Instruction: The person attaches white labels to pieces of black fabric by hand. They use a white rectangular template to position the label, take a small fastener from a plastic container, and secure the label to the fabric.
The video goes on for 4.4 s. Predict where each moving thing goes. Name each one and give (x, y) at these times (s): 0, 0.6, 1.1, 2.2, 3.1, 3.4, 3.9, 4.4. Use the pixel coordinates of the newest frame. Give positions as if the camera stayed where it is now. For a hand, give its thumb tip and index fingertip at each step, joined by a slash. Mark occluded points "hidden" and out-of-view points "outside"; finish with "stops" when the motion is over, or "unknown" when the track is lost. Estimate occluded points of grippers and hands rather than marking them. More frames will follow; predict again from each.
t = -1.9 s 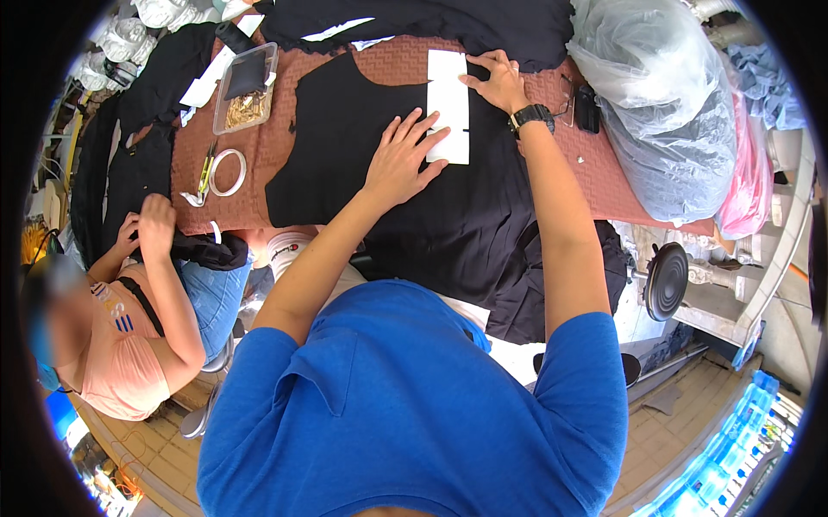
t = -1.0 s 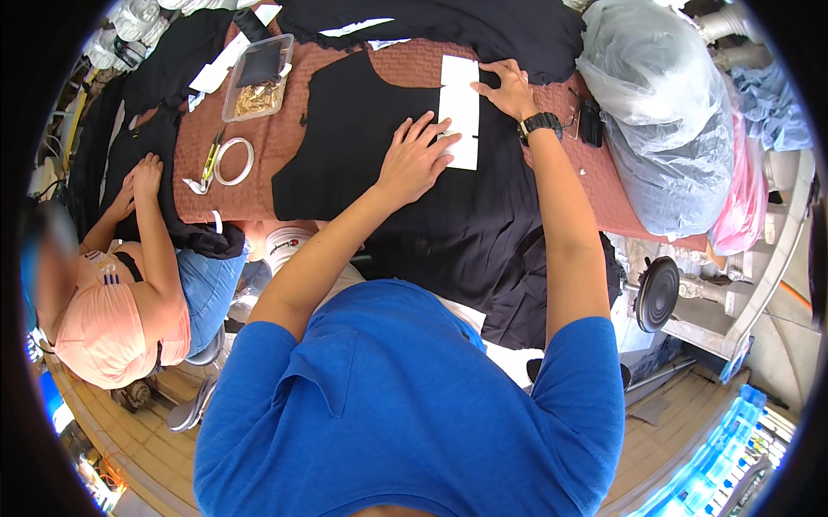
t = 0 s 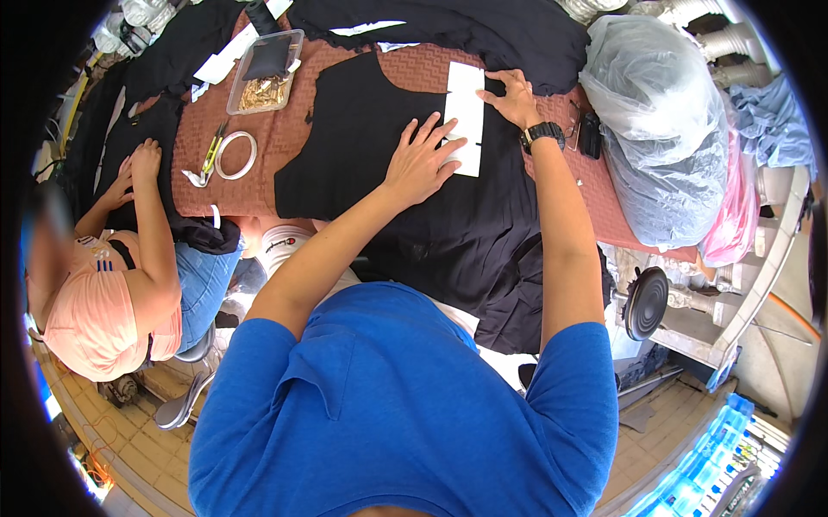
white rectangular template: (463, 119) (475, 119) (470, 119) (470, 90) (464, 117) stops
small gold fastener: hidden hidden hidden (397, 99) (481, 136) (489, 136) (483, 139) (476, 142)
right hand: (477, 94)/(487, 74) (486, 94)/(492, 74) (279, 89)/(275, 89) (404, 98)/(401, 92) (482, 146)/(482, 138) (495, 140)/(494, 134) (484, 136)/(478, 122) (485, 145)/(488, 129)

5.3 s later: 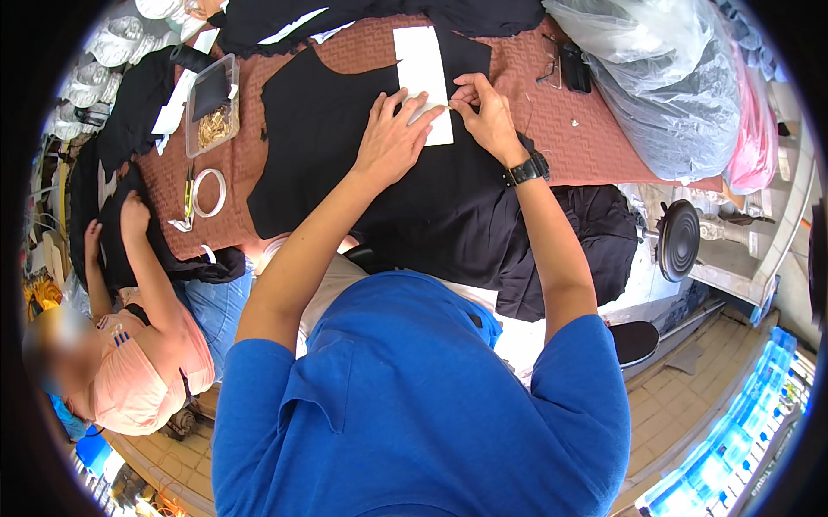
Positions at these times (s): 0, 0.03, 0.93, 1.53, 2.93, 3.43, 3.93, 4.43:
small white adhesive label: (230, 94) (230, 94) (230, 94) (230, 99) (452, 103) stops
right hand: (456, 101)/(457, 82) (457, 101)/(458, 83) (271, 96)/(274, 84) (234, 92)/(238, 84) (453, 102)/(451, 90) (454, 100)/(452, 83) (457, 95)/(456, 74) (469, 114)/(460, 95)

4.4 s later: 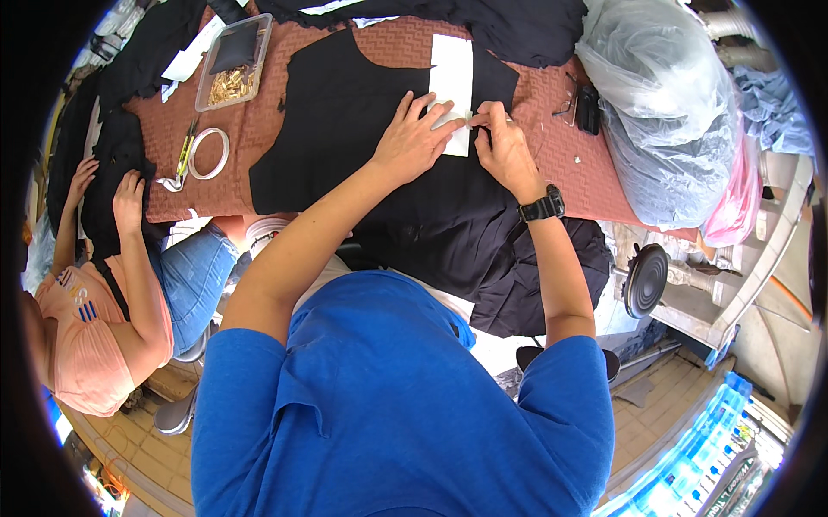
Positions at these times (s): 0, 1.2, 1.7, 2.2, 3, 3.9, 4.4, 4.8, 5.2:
white rectangular template: (450, 93) (467, 52) (567, 23) (574, 44) stops
left hand: (444, 137)/(460, 120) (444, 69)/(438, 60) outside (438, 134)/(459, 123) (445, 117)/(465, 106) (466, 150)/(471, 127) (467, 147)/(471, 126) (447, 124)/(453, 112) (461, 140)/(469, 125)
right hand: (487, 132)/(484, 112) (471, 147)/(472, 128) (457, 156)/(464, 142) (454, 158)/(462, 144) (502, 155)/(505, 135) (537, 129)/(546, 110) (545, 122)/(546, 95) (557, 118)/(556, 104) (490, 107)/(487, 101)

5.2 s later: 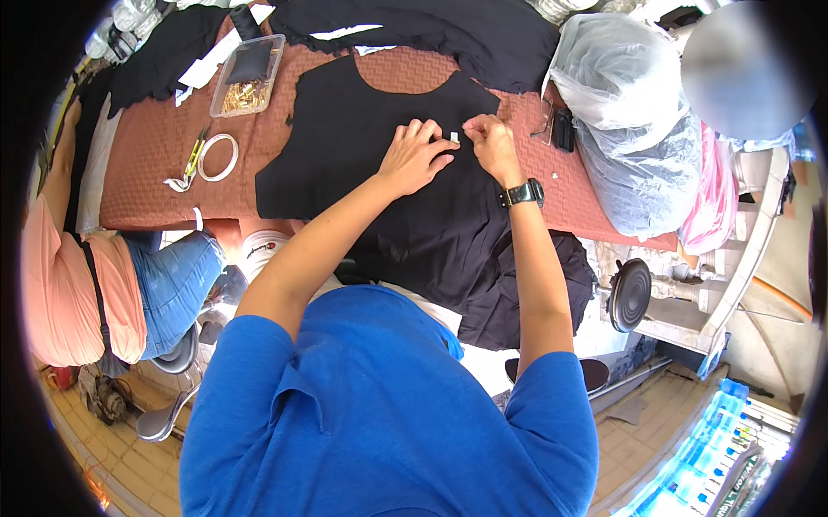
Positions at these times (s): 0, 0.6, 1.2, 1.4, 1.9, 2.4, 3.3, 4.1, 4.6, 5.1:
black fabric garment panel: (411, 213) (404, 195) (428, 113) (408, 157) (404, 185) (408, 175) (398, 194) (393, 190) stops
small gold fastener: (455, 143) (454, 145) (513, 14) (436, 113) hidden hidden (427, 153) (415, 153) stops
small white adhesive label: (454, 137) (454, 137) (510, 7) (432, 109) (405, 154) (410, 153) (423, 150) (410, 151) stops
left hand: (448, 160)/(455, 147) (404, 101)/(395, 93) outside (373, 130)/(379, 109) (388, 157)/(404, 140) (404, 132)/(426, 119) (425, 154)/(434, 102) (413, 156)/(417, 104) stops
right hand: (474, 131)/(471, 125) (485, 165)/(488, 162) (562, 48)/(562, 49) (494, 99)/(495, 101) (551, 162)/(551, 156) (551, 132)/(549, 125) (438, 165)/(416, 143) (431, 167)/(417, 146) (430, 173)/(419, 146) (430, 177)/(420, 148)

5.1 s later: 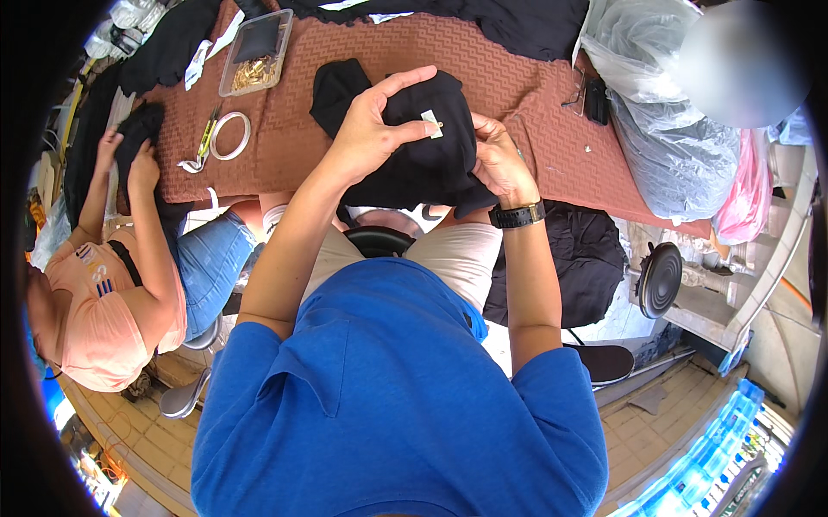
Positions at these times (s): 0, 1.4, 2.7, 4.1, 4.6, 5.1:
right hand: (453, 146)/(441, 115) (445, 119)/(443, 110) (467, 127)/(459, 117) (464, 130)/(460, 122) (458, 126)/(458, 108) (496, 117)/(500, 113)

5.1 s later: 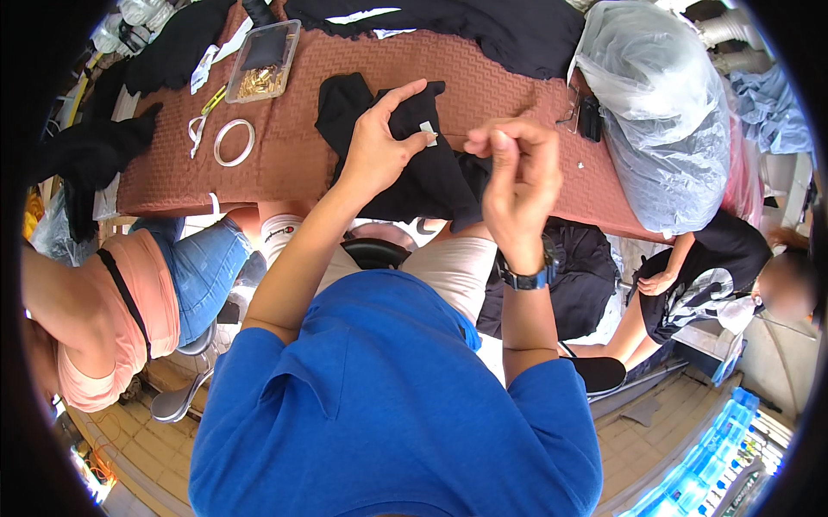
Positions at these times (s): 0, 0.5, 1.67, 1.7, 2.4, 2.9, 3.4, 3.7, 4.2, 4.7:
small gold fastener: (433, 136) (444, 140) (446, 139) (446, 139) (449, 146) (446, 145) stops
left hand: (433, 139)/(426, 86) (439, 142)/(434, 86) (440, 143)/(435, 88) (440, 143)/(435, 88) (444, 150)/(445, 94) (442, 150)/(444, 96) (445, 146)/(438, 90) (440, 146)/(436, 91) (433, 141)/(427, 87) (437, 144)/(431, 87)
right hand: (495, 135)/(499, 131) (486, 145)/(484, 138) (471, 144)/(463, 135) (471, 144)/(463, 134) (465, 149)/(462, 142) (464, 152)/(464, 141) (453, 146)/(450, 139) (468, 139)/(468, 137) (481, 152)/(482, 148) (466, 149)/(460, 139)

